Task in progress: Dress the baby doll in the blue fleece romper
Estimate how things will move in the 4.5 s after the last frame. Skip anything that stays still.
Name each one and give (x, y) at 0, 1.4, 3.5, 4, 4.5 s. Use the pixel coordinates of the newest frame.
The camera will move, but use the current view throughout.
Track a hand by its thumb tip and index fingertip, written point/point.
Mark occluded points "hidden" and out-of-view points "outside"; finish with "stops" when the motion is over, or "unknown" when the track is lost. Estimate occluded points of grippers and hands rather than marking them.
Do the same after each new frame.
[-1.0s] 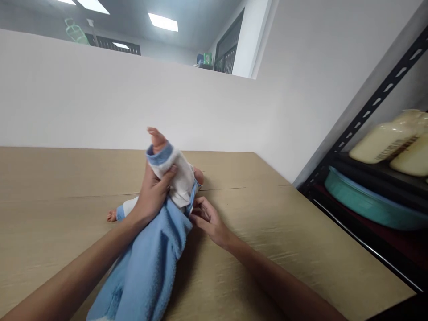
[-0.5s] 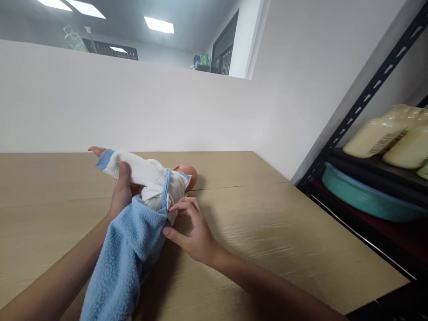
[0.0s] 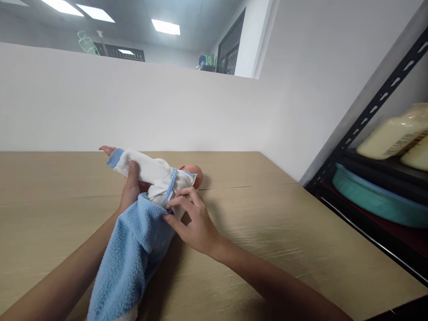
baby doll: (167, 187) (172, 177) hidden hidden (166, 184)
blue fleece romper: (134, 245) (142, 239) (129, 235) stops
left hand: (135, 158)/(128, 147) (167, 180)/(172, 173) unknown
right hand: (164, 217)/(166, 210) (171, 194)/(175, 181) (164, 228)/(171, 208) (157, 228)/(168, 215) (172, 207)/(174, 204)

